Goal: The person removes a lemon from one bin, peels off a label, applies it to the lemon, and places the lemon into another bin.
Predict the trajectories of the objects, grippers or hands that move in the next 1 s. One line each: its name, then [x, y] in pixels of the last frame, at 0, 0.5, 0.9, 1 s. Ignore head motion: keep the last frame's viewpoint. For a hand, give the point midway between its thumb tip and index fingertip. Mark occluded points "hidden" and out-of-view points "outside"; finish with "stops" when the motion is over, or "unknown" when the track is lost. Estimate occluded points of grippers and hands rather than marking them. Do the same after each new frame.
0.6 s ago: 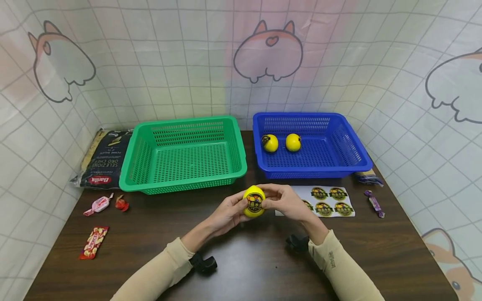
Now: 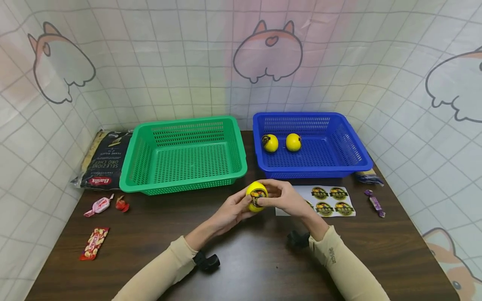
yellow lemon with a round label: [256, 196] [277, 152] [284, 126] [284, 125]
left hand: [255, 186] [251, 182] [259, 175] [261, 173]
right hand: [255, 189] [275, 149] [281, 123] [281, 122]

